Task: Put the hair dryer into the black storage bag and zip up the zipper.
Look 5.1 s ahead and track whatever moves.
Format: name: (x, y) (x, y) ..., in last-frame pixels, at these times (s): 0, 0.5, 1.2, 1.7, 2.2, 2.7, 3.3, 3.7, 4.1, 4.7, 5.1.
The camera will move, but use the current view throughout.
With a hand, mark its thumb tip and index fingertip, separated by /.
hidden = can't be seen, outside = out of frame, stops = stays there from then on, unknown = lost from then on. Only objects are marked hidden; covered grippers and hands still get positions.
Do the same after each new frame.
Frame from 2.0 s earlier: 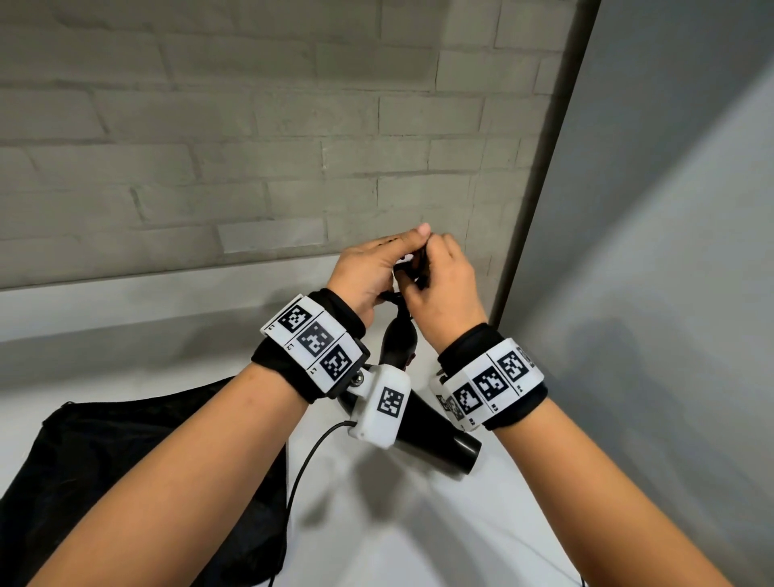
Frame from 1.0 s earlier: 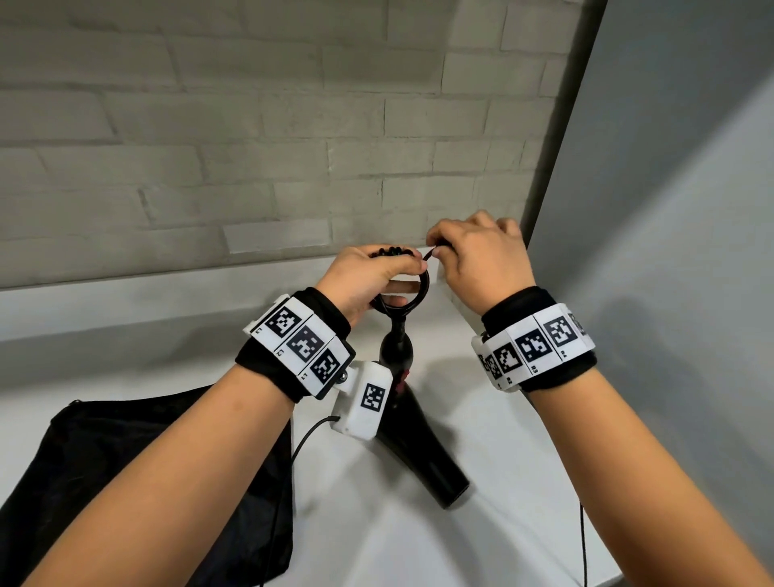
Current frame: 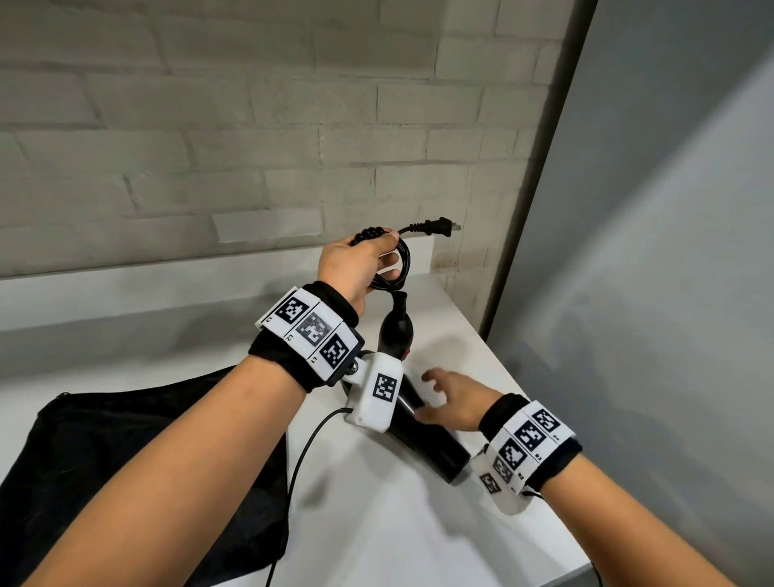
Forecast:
black hair dryer with cord: (405, 405) (404, 399) (434, 356) (435, 359) (440, 367) (422, 362) stops
black zippered storage bag: (133, 478) (133, 478) (133, 478) (133, 478) (133, 478) (178, 501) (176, 488) (183, 445) (188, 424) (237, 343) (263, 332)
left hand: (397, 236)/(393, 232) (382, 225)/(378, 226) (335, 349)/(339, 350) (348, 391)/(351, 394) (350, 389)/(331, 391) (263, 397)/(254, 385) (150, 404)/(171, 389) (140, 382)/(121, 391) (108, 388)/(115, 387) (177, 375)/(207, 347) (207, 351)/(199, 323)
right hand: (414, 411)/(423, 374) (413, 435)/(419, 414) (484, 393)/(485, 353) (499, 392)/(482, 350) (499, 400)/(483, 363) (349, 394)/(343, 360) (236, 408)/(228, 378) (242, 348)/(248, 340) (213, 316)/(230, 335) (292, 292)/(306, 277) (347, 324)/(323, 319)

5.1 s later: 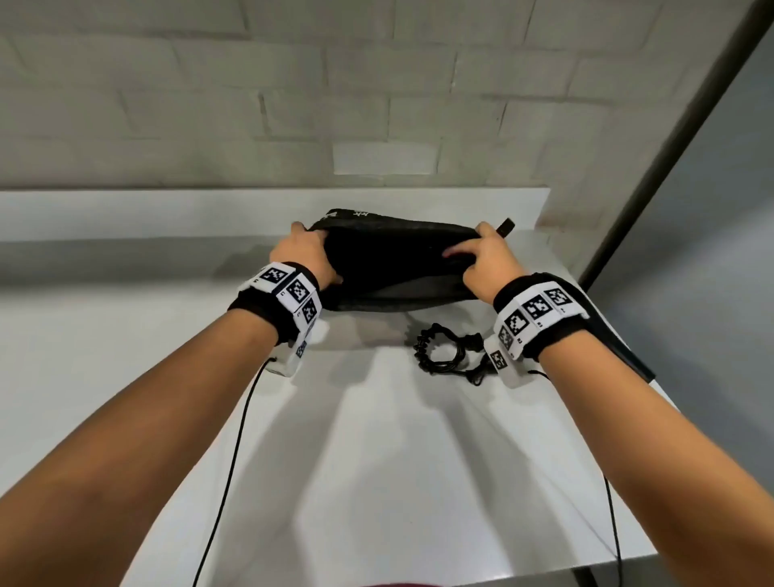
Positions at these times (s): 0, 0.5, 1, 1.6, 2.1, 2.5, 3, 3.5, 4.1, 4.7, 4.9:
black hair dryer with cord: (587, 315) (587, 315) (587, 315) (587, 315) (560, 311) (585, 284) (600, 150) (526, 215) (499, 237) stops
black zippered storage bag: (397, 264) (428, 281) (430, 283) (427, 285) (426, 286) (428, 289) (450, 319) (452, 310) (455, 315) (453, 305) (453, 302)
left hand: (337, 276)/(328, 249) (362, 294)/(379, 261) (365, 270)/(359, 266) (380, 279)/(379, 279) (381, 283)/(383, 276) (382, 285)/(387, 274) (413, 296)/(434, 283) (425, 274)/(452, 258) (473, 263)/(468, 251) (436, 255)/(459, 239) (422, 239)/(446, 231)
right hand: (478, 267)/(450, 260) (510, 264)/(502, 259) (516, 260)/(508, 249) (435, 346)/(497, 338) (484, 354)/(515, 340) (519, 327)/(531, 321) (514, 244)/(524, 225) (514, 310)/(497, 280) (510, 326)/(481, 290) (502, 309)/(506, 272) (507, 306)/(507, 267)

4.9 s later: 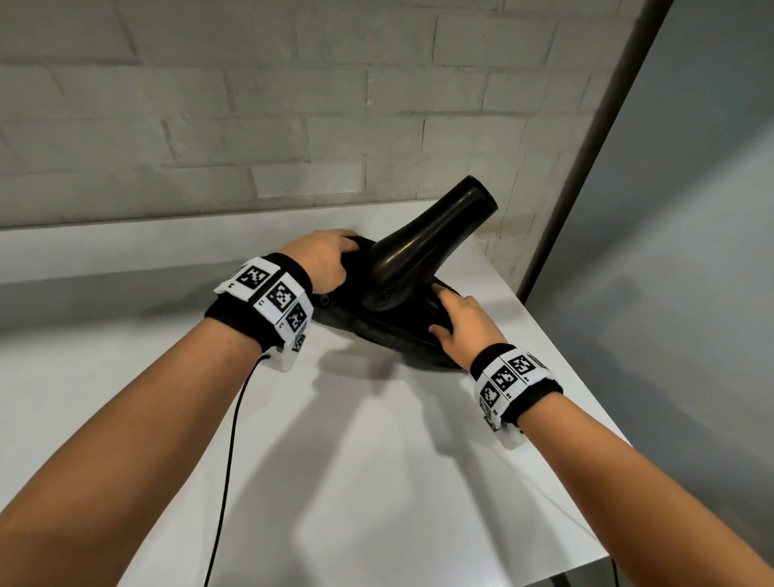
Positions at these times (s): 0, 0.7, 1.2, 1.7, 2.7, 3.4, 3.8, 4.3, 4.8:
black hair dryer with cord: (404, 265) (418, 235) (422, 237) (412, 223) (428, 289) hidden hidden hidden hidden
black zippered storage bag: (381, 324) (385, 299) (393, 302) (388, 308) (391, 282) (405, 295) (401, 303) stops
left hand: (337, 266)/(364, 254) (381, 245)/(407, 195) (397, 237)/(428, 182) (368, 213)/(381, 183) (363, 246)/(341, 188) (353, 268)/(339, 209) (350, 281)/(332, 231) (348, 292)/(326, 241) (330, 262)/(335, 242)
right hand: (432, 325)/(430, 285) (443, 328)/(420, 286) (445, 332)/(422, 291) (442, 326)/(411, 283) (478, 321)/(474, 303) (540, 241)/(518, 226) (534, 252)/(515, 241) (324, 278)/(328, 241) (326, 254)/(322, 247)

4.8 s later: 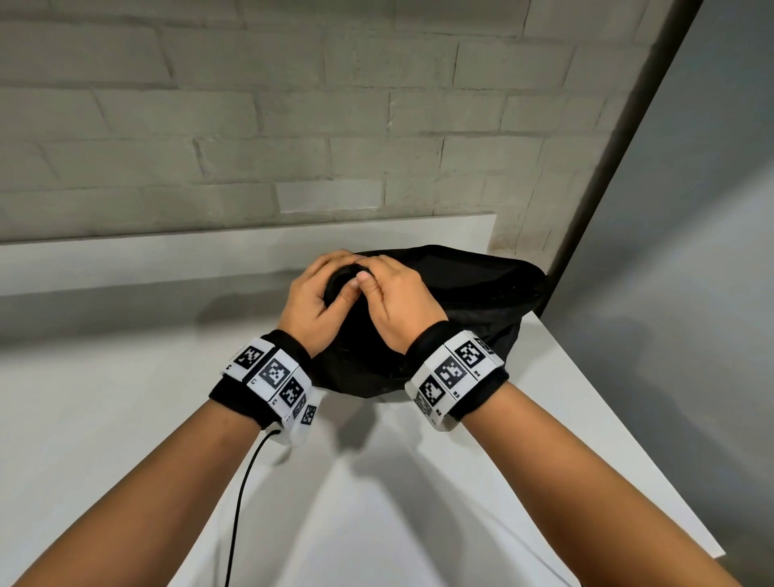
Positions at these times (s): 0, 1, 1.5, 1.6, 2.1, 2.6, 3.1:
black zippered storage bag: (423, 321) (402, 325) (407, 321) (408, 322) (406, 325) (401, 318) (400, 287)
left hand: (359, 278)/(363, 259) (310, 255)/(324, 231) (303, 251)/(322, 236) (320, 252)/(326, 237) (358, 299)/(345, 258) (357, 292)/(343, 263) (318, 263)/(309, 246)
right hand: (357, 271)/(351, 263) (510, 262)/(501, 263) (559, 248)/(555, 236) (553, 245)/(541, 243) (514, 260)/(542, 256) (490, 282)/(480, 265) (484, 260)/(476, 258)

